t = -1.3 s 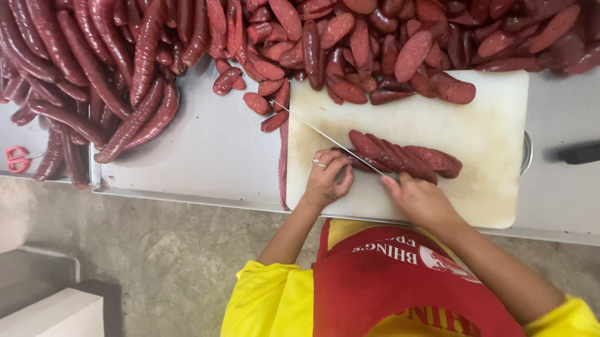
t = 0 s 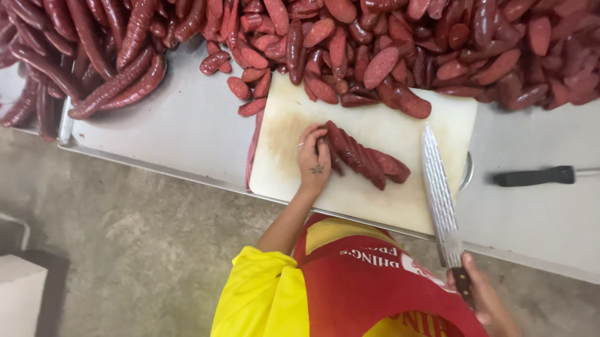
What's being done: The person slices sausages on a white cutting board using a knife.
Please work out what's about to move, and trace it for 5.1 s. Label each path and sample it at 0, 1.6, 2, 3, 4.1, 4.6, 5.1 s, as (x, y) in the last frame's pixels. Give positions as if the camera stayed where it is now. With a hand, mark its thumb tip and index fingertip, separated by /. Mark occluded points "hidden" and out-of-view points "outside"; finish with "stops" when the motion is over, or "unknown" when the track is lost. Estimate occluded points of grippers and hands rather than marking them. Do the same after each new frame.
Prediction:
large kitchen knife: (443, 211) (391, 38) (416, 46) hidden hidden hidden (442, 102)
dark red sausage: (364, 157) outside hidden hidden hidden hidden hidden
dark red sausage: hidden hidden hidden (287, 65) (344, 145) (352, 151) (354, 151)
left hand: (322, 139)/(324, 130) outside outside (247, 118)/(242, 103) (350, 163)/(341, 136) (360, 167)/(345, 147) (364, 165)/(348, 145)
right hand: (466, 258)/(452, 280) (379, 115)/(363, 134) (391, 107)/(367, 126) (422, 117)/(405, 132) (461, 150)/(451, 160) (449, 126)/(443, 137) (434, 156)/(429, 162)

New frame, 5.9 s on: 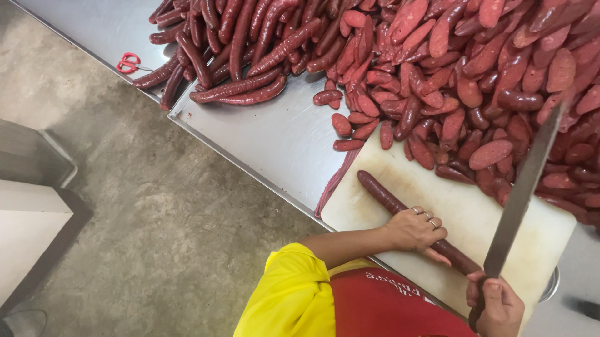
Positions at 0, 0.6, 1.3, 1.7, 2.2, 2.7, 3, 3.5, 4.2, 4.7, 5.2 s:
large kitchen knife: (514, 211) (488, 252) (479, 319) (449, 281) (455, 306) (441, 273) (433, 260) (413, 230) (407, 228) (444, 294) (396, 212)
dark red sausage: (419, 226) (416, 235) (409, 223) (412, 228) (406, 226) (406, 223) (410, 225) (409, 225) (412, 223) (415, 224) (419, 226)
left hand: (448, 264)/(433, 234) (440, 270)/(440, 253) (443, 268)/(445, 261) (438, 266)/(438, 258) (435, 265)/(437, 256) (425, 254)/(425, 245) (425, 254)/(424, 244) (425, 252)/(424, 243) (416, 241)/(415, 232) (406, 232)/(403, 221) (401, 230)/(402, 221)
right hand: (492, 280)/(473, 281) (519, 330)/outside outside (492, 328)/outside outside (481, 321)/outside (482, 323)/outside (443, 290)/(444, 282) (438, 275)/(444, 297) outside (427, 258)/(429, 272)

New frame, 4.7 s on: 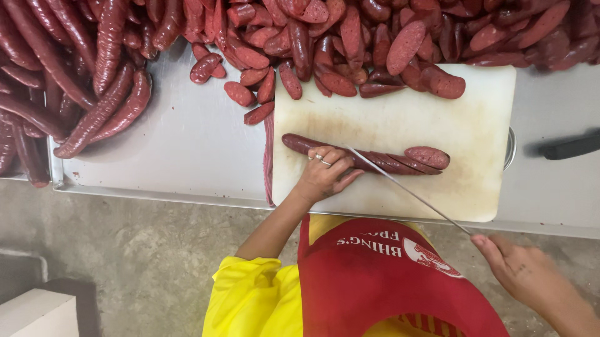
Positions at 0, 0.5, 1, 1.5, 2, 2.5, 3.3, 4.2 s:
large kitchen knife: (419, 198) (341, 147) (362, 165) (396, 191) (322, 141) (385, 183) (351, 166) (324, 156)
dark red sausage: (364, 160) (368, 160) (369, 158) (371, 156) (369, 156) (376, 156) (374, 157) (381, 159)
left hand: (359, 171)/(351, 164) (354, 171)/(350, 164) (348, 166)/(342, 160) (333, 163)/(329, 157) (327, 161)/(326, 155) (334, 162)/(328, 153) (323, 165)/(318, 160) (330, 169)/(326, 163)
right hand: (481, 242)/(487, 248) (390, 183)/(398, 187) (411, 200)/(425, 211) (449, 233)/(453, 236) (365, 173)/(381, 189) (436, 228)/(441, 219) (402, 201)/(410, 211) (367, 186)/(385, 205)

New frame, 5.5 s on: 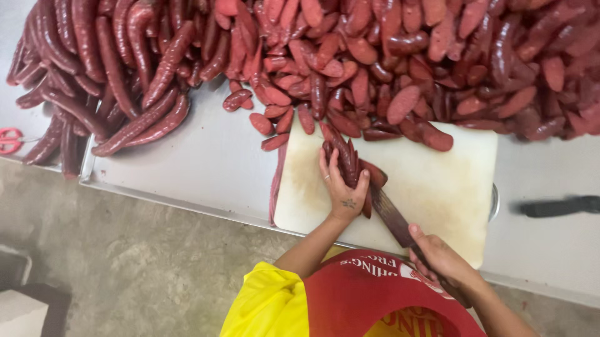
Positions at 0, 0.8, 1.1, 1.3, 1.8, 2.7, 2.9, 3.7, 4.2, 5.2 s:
large kitchen knife: (398, 227) (411, 60) (416, 127) (421, 149) (435, 142) (426, 172) (414, 188) (369, 177) (428, 239) (363, 182)
dark red sausage: hidden hidden hidden hidden (169, 6) (335, 173) (354, 181) (352, 181) stops
right hand: (417, 225)/(418, 261) (423, 120)/(401, 148) (418, 186)/(400, 202) (422, 203)/(403, 217) (434, 202)/(411, 218) (453, 232)/(436, 244) (459, 237)/(450, 255) (415, 215)/(427, 223) (475, 280)/(486, 288) (399, 219)/(404, 220)

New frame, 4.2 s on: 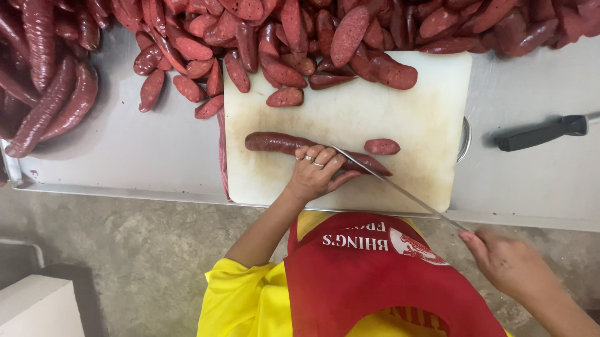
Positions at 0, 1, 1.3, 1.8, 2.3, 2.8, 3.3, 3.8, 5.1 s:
large kitchen knife: (412, 197) (336, 147) (366, 167) (326, 144) (390, 189) (329, 149) (328, 156) (358, 171) (309, 153)
dark red sausage: (319, 153) (317, 151) (320, 155) (324, 150) (327, 150) (327, 150) (327, 147) (328, 143) (329, 141)
left hand: (355, 171)/(343, 159) (347, 169)/(332, 156) (330, 170)/(315, 152) (333, 165)/(318, 150) (320, 163)/(306, 151) (309, 161)/(296, 150) (307, 160)/(296, 152) (293, 159)/(284, 151) (281, 154)/(273, 147)
right hand: (463, 236)/(473, 239) (380, 185)/(386, 181) (413, 201)/(418, 205) (374, 180)/(384, 180) (448, 234)/(459, 237) (370, 179)/(382, 187) (374, 188)/(391, 200) (406, 208)/(417, 219) (356, 187)/(371, 192)

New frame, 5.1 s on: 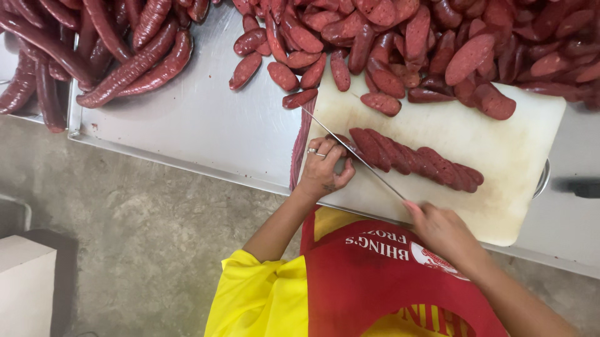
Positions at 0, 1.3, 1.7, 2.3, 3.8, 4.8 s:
large kitchen knife: (366, 165) (425, 212) outside (522, 158) (510, 176) (573, 158)
dark red sausage: (403, 158) (381, 147) hidden hidden hidden hidden
dark red sausage: hidden hidden hidden hidden outside (396, 174)
left hand: (347, 160)/(344, 151) (404, 154)/(357, 128) unknown
right hand: (412, 207)/(421, 216) (443, 209)/(442, 245) (545, 13)/(476, 65) (544, 188)/(480, 195) (492, 222)/(444, 222) (554, 240)/(502, 240)

